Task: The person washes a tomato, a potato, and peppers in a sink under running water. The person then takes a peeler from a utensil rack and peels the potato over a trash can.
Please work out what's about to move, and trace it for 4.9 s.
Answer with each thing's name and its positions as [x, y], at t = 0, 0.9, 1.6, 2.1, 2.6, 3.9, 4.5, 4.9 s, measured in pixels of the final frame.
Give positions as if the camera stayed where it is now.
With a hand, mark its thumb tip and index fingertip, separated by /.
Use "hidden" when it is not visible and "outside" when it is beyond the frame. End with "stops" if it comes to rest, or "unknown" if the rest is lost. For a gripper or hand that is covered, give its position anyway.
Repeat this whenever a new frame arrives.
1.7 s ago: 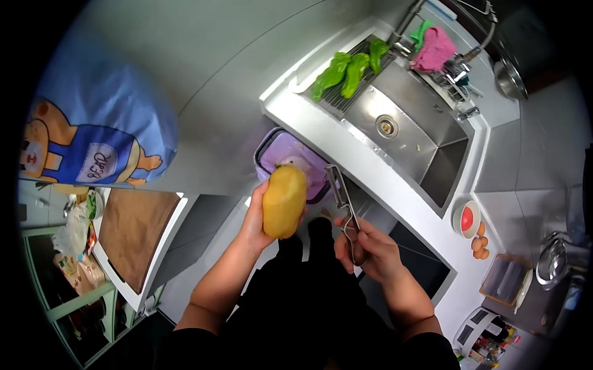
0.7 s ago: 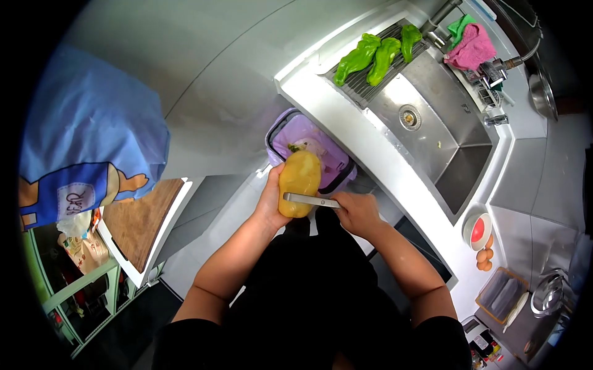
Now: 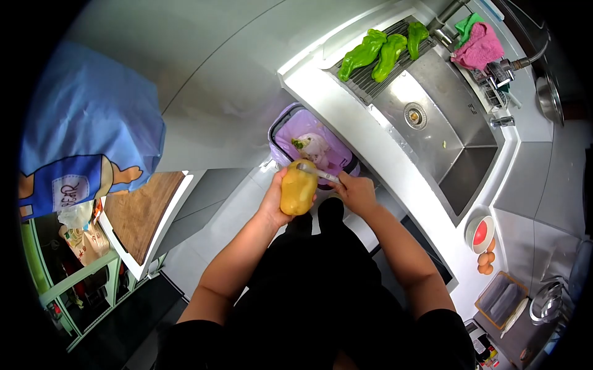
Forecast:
large yellow potato: [298, 188] [286, 174] [301, 163] [306, 157] [311, 162] [304, 160] [298, 174] [298, 164]
metal peeler: [324, 176] [328, 169] [331, 185] [342, 177] [327, 168] [326, 162] [333, 160] [337, 165]
left hand: [285, 167]/[308, 170] [272, 156]/[294, 161] [289, 141]/[312, 150] [294, 137]/[314, 146] [301, 142]/[319, 152] [296, 140]/[313, 147] [288, 153]/[307, 162] [285, 147]/[303, 154]
right hand: [329, 185]/[341, 184] [333, 173]/[338, 187] [339, 192]/[348, 205] [346, 189]/[355, 193] [336, 177]/[344, 176] [331, 172]/[339, 175] [334, 165]/[340, 171] [338, 177]/[343, 183]

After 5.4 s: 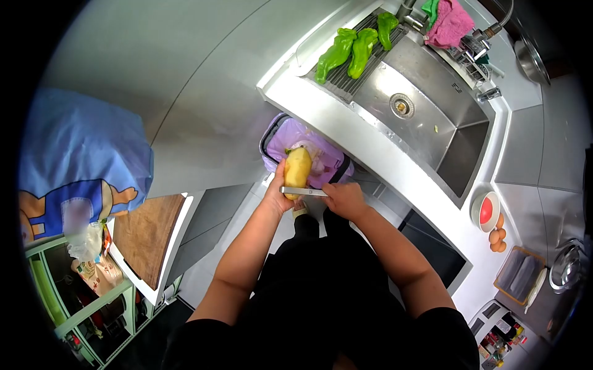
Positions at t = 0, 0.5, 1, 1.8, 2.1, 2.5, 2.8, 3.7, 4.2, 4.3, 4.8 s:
large yellow potato: [296, 172] [294, 182] [294, 177] [291, 179] [292, 181] [292, 172] [295, 170] [291, 184] [294, 178] [294, 179] [295, 185]
metal peeler: [310, 192] [325, 165] [309, 189] [305, 173] [330, 162] [305, 196] [305, 196] [307, 179] [306, 189] [307, 184] [318, 169]
left hand: [281, 156]/[305, 165] [279, 167]/[300, 177] [279, 161]/[299, 171] [279, 163]/[296, 169] [279, 164]/[298, 174] [277, 154]/[302, 167] [281, 153]/[306, 164] [279, 170]/[301, 176] [280, 161]/[306, 172] [281, 162]/[307, 173] [282, 168]/[306, 178]
right hand: [321, 198]/[329, 193] [327, 169]/[335, 173] [317, 197]/[326, 191] [313, 183]/[323, 181] [332, 169]/[338, 171] [314, 201]/[325, 197] [318, 201]/[325, 196] [316, 187]/[323, 185] [314, 198]/[325, 196] [315, 195]/[326, 193] [323, 175]/[331, 175]

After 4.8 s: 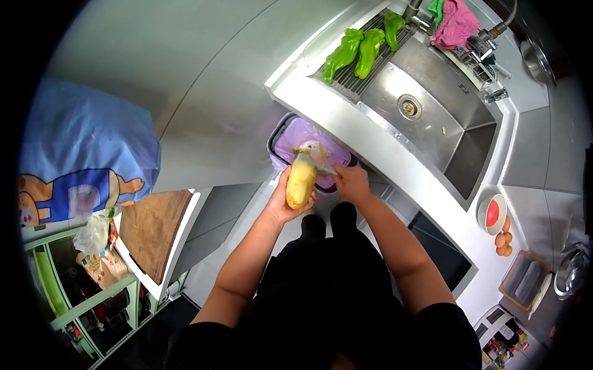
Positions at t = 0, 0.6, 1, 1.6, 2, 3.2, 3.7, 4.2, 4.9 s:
large yellow potato: [301, 183] [300, 171] [306, 169] [302, 178] [302, 180] [303, 172] [301, 177] [297, 170] [302, 175]
metal peeler: [324, 167] [309, 200] [313, 195] [315, 187] [310, 188] [318, 181] [328, 162] [330, 165] [319, 174]
left hand: [288, 166]/[312, 176] [284, 159]/[309, 166] [290, 156]/[319, 160] [287, 165]/[311, 169] [287, 168]/[310, 172] [288, 158]/[312, 166] [288, 162]/[312, 171] [286, 156]/[308, 160] [287, 161]/[313, 166]
right hand: [329, 174]/[338, 175] [320, 203]/[332, 202] [324, 202]/[333, 199] [326, 193]/[334, 193] [320, 196]/[330, 195] [327, 189]/[338, 190] [335, 172]/[343, 172] [335, 181]/[345, 190] [329, 183]/[336, 182]

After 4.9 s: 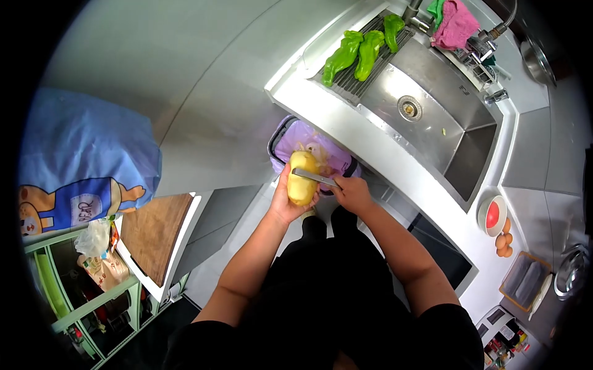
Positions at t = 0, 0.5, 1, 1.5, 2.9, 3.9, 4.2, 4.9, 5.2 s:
large yellow potato: [302, 179] [299, 175] [302, 185] [299, 184] [299, 176] [306, 183] [297, 174] [290, 173] [295, 176]
metal peeler: [319, 178] [324, 169] [333, 167] [317, 174] [328, 177] [335, 181] [332, 171] [332, 165] [327, 166]
left hand: [287, 164]/[313, 169] [281, 162]/[308, 164] [292, 172]/[310, 176] [288, 170]/[309, 174] [306, 200]/[295, 165] [312, 204]/[302, 163] [297, 191]/[289, 158] [291, 191]/[279, 160] [300, 193]/[286, 160]
right hand: [330, 186]/[336, 185] [326, 173]/[332, 174] [333, 176]/[340, 178] [322, 186]/[330, 186] [331, 183]/[339, 188] [336, 184]/[346, 188] [337, 184]/[348, 186] [336, 178]/[344, 182] [332, 177]/[340, 178]

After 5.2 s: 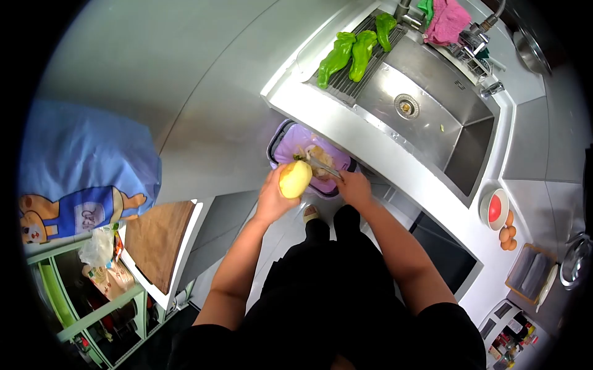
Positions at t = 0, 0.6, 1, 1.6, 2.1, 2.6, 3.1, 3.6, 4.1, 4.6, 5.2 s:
large yellow potato: [295, 179] [293, 176] [284, 174] [300, 165] [297, 184] [290, 176] [304, 183] [289, 175] [293, 174] [293, 177] [308, 184]
metal peeler: [326, 168] [322, 167] [330, 173] [317, 191] [320, 173] [322, 183] [328, 172] [321, 172] [312, 177] [333, 151] [331, 139]
left hand: [300, 196]/[285, 164] [301, 195]/[284, 162] [295, 191]/[279, 164] [285, 154]/[307, 157] [281, 170]/[303, 171] [275, 165]/[297, 166] [290, 172]/[313, 175] [274, 166]/[295, 167] [279, 165]/[298, 166] [281, 170]/[299, 167] [258, 161]/[306, 164]
right hand: [332, 178]/[339, 179] [325, 177]/[336, 181] [336, 178]/[345, 182] [326, 196]/[337, 195] [330, 180]/[335, 177] [330, 192]/[343, 195] [337, 179]/[346, 179] [329, 181]/[336, 181] [321, 187]/[332, 186] [333, 166]/[343, 172] [332, 154]/[330, 162]

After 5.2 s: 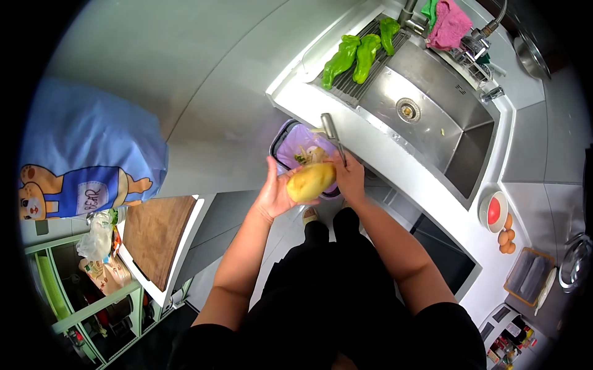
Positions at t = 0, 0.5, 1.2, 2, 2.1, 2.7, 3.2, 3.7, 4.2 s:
large yellow potato: [310, 181] [301, 175] [289, 181] [293, 173] [291, 171] [295, 166] [302, 175] stops
metal peeler: [335, 138] [317, 180] [329, 168] [332, 170] [330, 166] [332, 171] [316, 181] [325, 162] [316, 186]
left hand: [262, 157]/[310, 161] [281, 163]/[307, 166] [270, 171]/[299, 171] [271, 166]/[303, 161] [270, 163]/[304, 157] [271, 160]/[300, 156] [281, 166]/[306, 164] [274, 169]/[301, 167] [276, 168]/[301, 166]
right hand: [335, 152]/[332, 161] [325, 191]/[336, 193] [330, 178]/[337, 183] [335, 180]/[343, 179] [332, 176]/[338, 186] [335, 183]/[342, 188] [326, 188]/[334, 186] [329, 170]/[339, 173] [323, 194]/[333, 194]

